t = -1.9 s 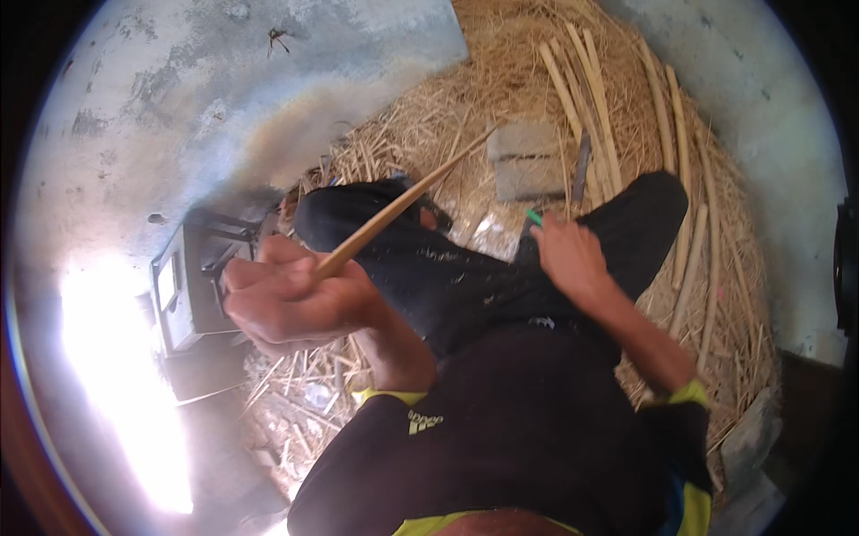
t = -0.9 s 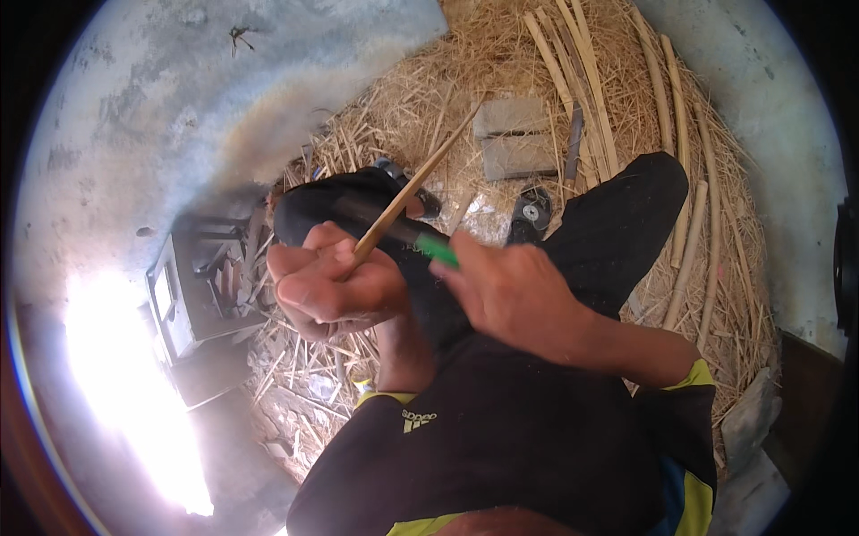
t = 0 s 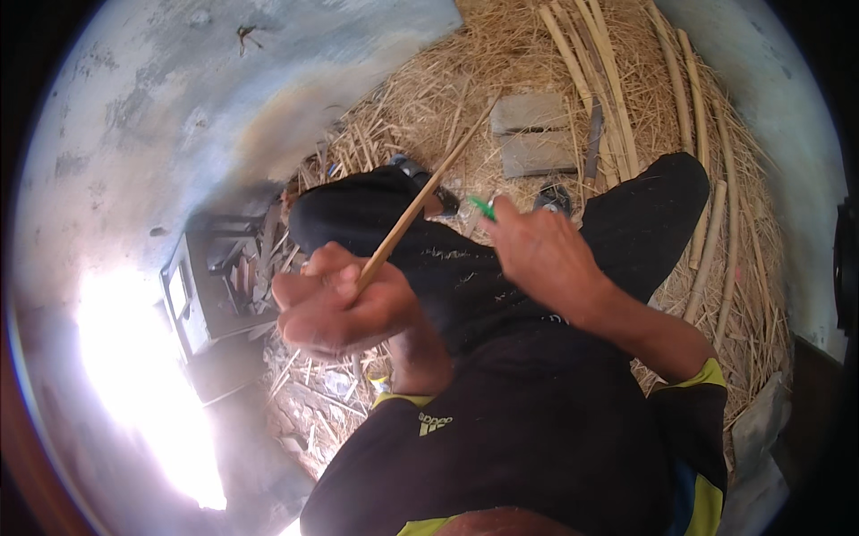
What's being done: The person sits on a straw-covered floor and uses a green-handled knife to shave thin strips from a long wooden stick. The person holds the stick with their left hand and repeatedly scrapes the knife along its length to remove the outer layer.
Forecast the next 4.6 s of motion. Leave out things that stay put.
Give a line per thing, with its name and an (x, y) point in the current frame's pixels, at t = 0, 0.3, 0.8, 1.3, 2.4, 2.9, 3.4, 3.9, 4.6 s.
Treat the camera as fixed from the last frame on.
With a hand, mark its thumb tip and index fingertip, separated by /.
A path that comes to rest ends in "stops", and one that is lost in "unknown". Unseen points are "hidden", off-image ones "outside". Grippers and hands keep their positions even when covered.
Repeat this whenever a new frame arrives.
long wooden stick: (424, 196) (425, 187) (430, 193) (419, 253) (407, 265) (409, 257) (408, 234) (389, 234) (401, 227)
green-handled knife: (474, 202) (482, 181) (428, 233) (399, 321) (401, 327) (438, 255) (486, 189) (405, 237) (463, 180)
left hand: (292, 300)/(330, 287) (282, 308)/(321, 291) (279, 348)/(325, 315) (211, 449)/(277, 424) (214, 451)/(275, 424) (206, 453)/(268, 425) (199, 421)/(257, 402) (175, 406)/(223, 389) (193, 422)/(243, 403)
right hand: (489, 227)/(513, 226) (488, 200)/(509, 196) (453, 266)/(483, 255) (450, 321)/(480, 311) (445, 343)/(474, 322) (459, 291)/(486, 272) (495, 223)/(517, 216) (438, 258)/(458, 241) (474, 197)/(490, 188)

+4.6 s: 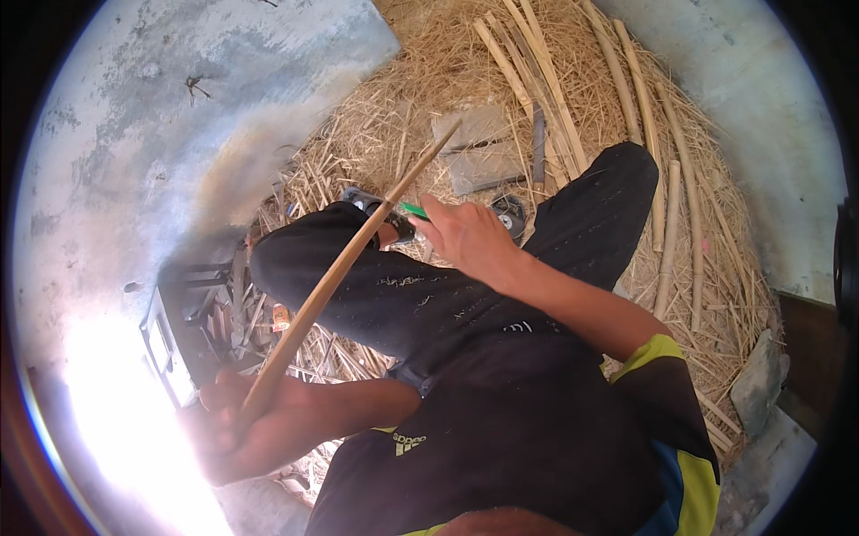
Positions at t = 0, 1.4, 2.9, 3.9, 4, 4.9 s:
long wooden stick: (345, 261) (358, 267) (357, 252) (340, 237) (342, 233) (308, 264)
green-handled knife: (405, 206) (440, 182) (444, 168) (442, 162) (443, 161) (352, 273)
left hand: (184, 457)/(225, 436) (204, 431)/(232, 430) (187, 370)/(190, 399) (146, 402)/(192, 409) (147, 390)/(192, 396) (148, 408)/(195, 404)
right hand: (417, 222)/(432, 211) (450, 200)/(463, 194) (471, 190)/(476, 183) (456, 184)/(460, 175) (466, 181)/(466, 171) (376, 285)/(389, 268)

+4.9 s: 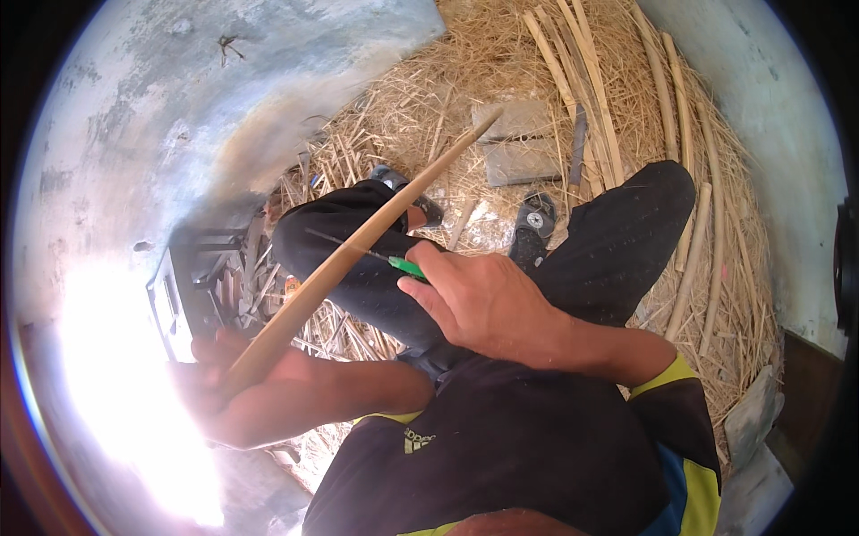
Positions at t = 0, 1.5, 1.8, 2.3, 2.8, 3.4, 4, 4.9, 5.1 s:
long wooden stick: (352, 251) (381, 230) (385, 220) (389, 223) (360, 268) (395, 292) (382, 325) (406, 263) (389, 271)
green-handled knife: (392, 261) (467, 181) (477, 175) (480, 161) (365, 320) (411, 306) (504, 216) (481, 212) (408, 278)
left hand: (156, 401)/(211, 401) (151, 384)/(220, 414) (149, 386)/(213, 413) (160, 392)/(216, 408) (192, 406)/(235, 405) (216, 435)/(254, 425) (217, 402)/(200, 404) (142, 409)/(258, 431) (137, 403)/(239, 432)
right hand: (417, 278)/(431, 260) (471, 201)/(479, 188) (464, 202)/(472, 189) (490, 174)/(498, 165) (399, 353)/(425, 326) (452, 325)/(474, 314) (505, 255)/(517, 246) (486, 250)/(493, 240) (446, 292)/(457, 277)

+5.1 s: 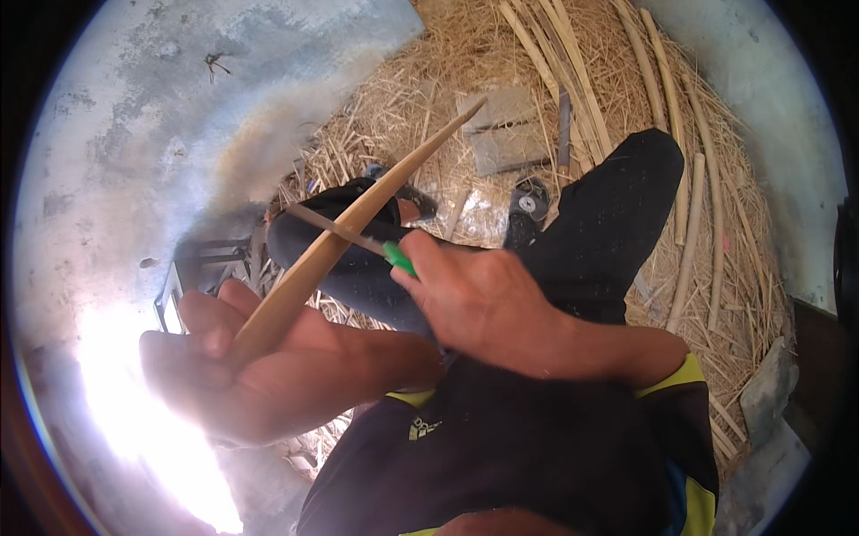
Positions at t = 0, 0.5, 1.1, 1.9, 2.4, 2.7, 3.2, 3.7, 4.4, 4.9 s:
long wooden stick: (349, 226) (376, 222) (378, 240) (359, 240) (358, 272) (361, 277) (358, 251) (358, 218) (363, 219) (348, 232)
green-handled knife: (387, 251) (376, 267) (370, 289) (359, 302) (399, 288) (385, 335) (402, 242) (457, 180) (374, 257) (387, 218)
left hand: (127, 347)/(214, 377) (166, 370)/(234, 387) (211, 368)/(252, 384) (194, 358)/(163, 351) (221, 371)/(185, 356) (223, 368)/(181, 361) (224, 342)/(224, 365) (146, 351)/(198, 391) (158, 348)/(196, 399) (159, 317)/(191, 359)
right hand: (423, 261)/(435, 247) (424, 272)/(441, 256) (424, 304)/(432, 297) (398, 325)/(418, 302) (430, 313)/(454, 297) (435, 324)/(461, 316) (440, 260)/(462, 252) (459, 204)/(473, 192) (412, 272)/(432, 260) (424, 231)/(439, 225)

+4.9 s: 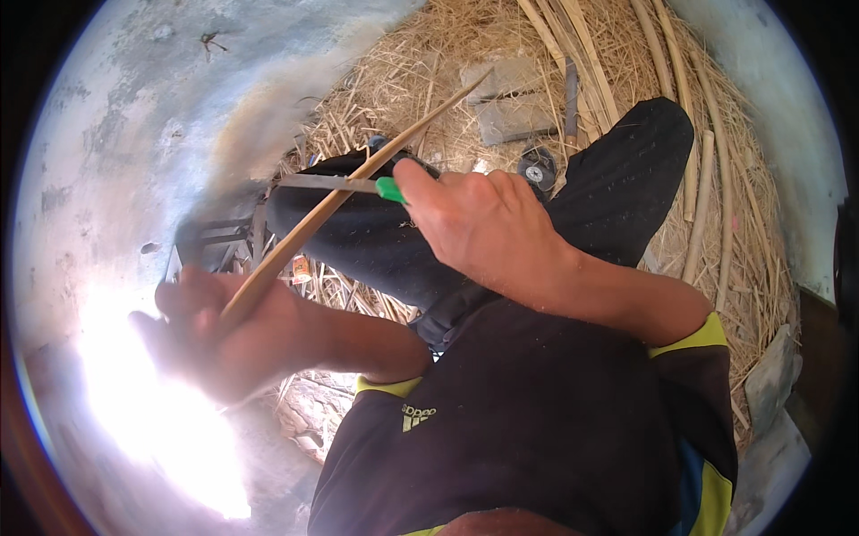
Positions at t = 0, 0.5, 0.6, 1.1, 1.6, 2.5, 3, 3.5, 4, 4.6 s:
long wooden stick: (336, 200) (327, 180) (313, 184) (334, 183) (356, 171) (348, 198) (349, 197) (379, 193) (358, 196) (362, 178)
green-handled knife: (380, 188) (542, 99) (486, 101) (400, 180) (410, 145) (429, 160) (430, 170) (436, 197) (469, 134) (435, 166)
left hand: (139, 301)/(173, 344) (137, 291)/(166, 315) (129, 302)/(159, 326) (150, 306)/(175, 342) (159, 294)/(170, 329) (198, 336)/(176, 344) (196, 343)/(193, 338) (222, 382)/(233, 392) (197, 351)/(227, 369) (190, 310)/(218, 339)
right hand: (420, 200)/(436, 192) (540, 115)/(548, 105) (492, 126)/(508, 119) (423, 189)/(441, 174) (442, 159)/(457, 148) (437, 175)/(458, 172) (450, 185)/(473, 180) (444, 202)/(460, 202) (481, 146)/(494, 153) (444, 179)/(459, 183)

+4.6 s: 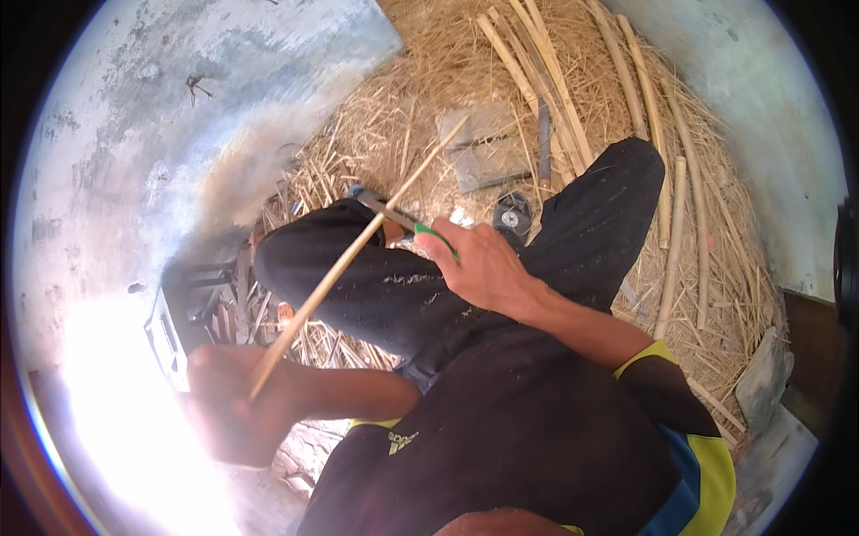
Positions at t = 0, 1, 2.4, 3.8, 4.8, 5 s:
long wooden stick: (352, 253) (341, 250) (326, 234) (320, 254) (327, 274) (342, 285)
green-handled knife: (417, 228) (462, 173) (496, 154) (428, 161) (381, 265) (428, 231)
left hand: (201, 376)/(229, 402) (185, 363)/(197, 381) (157, 343)/(175, 372) (162, 367)/(171, 368) (183, 366)/(175, 372) (198, 398)/(207, 402)
right hand: (427, 241)/(440, 242) (473, 184)/(487, 196) (489, 166)/(495, 161) (433, 168)/(448, 183) (402, 286)/(426, 273) (433, 249)/(455, 242)

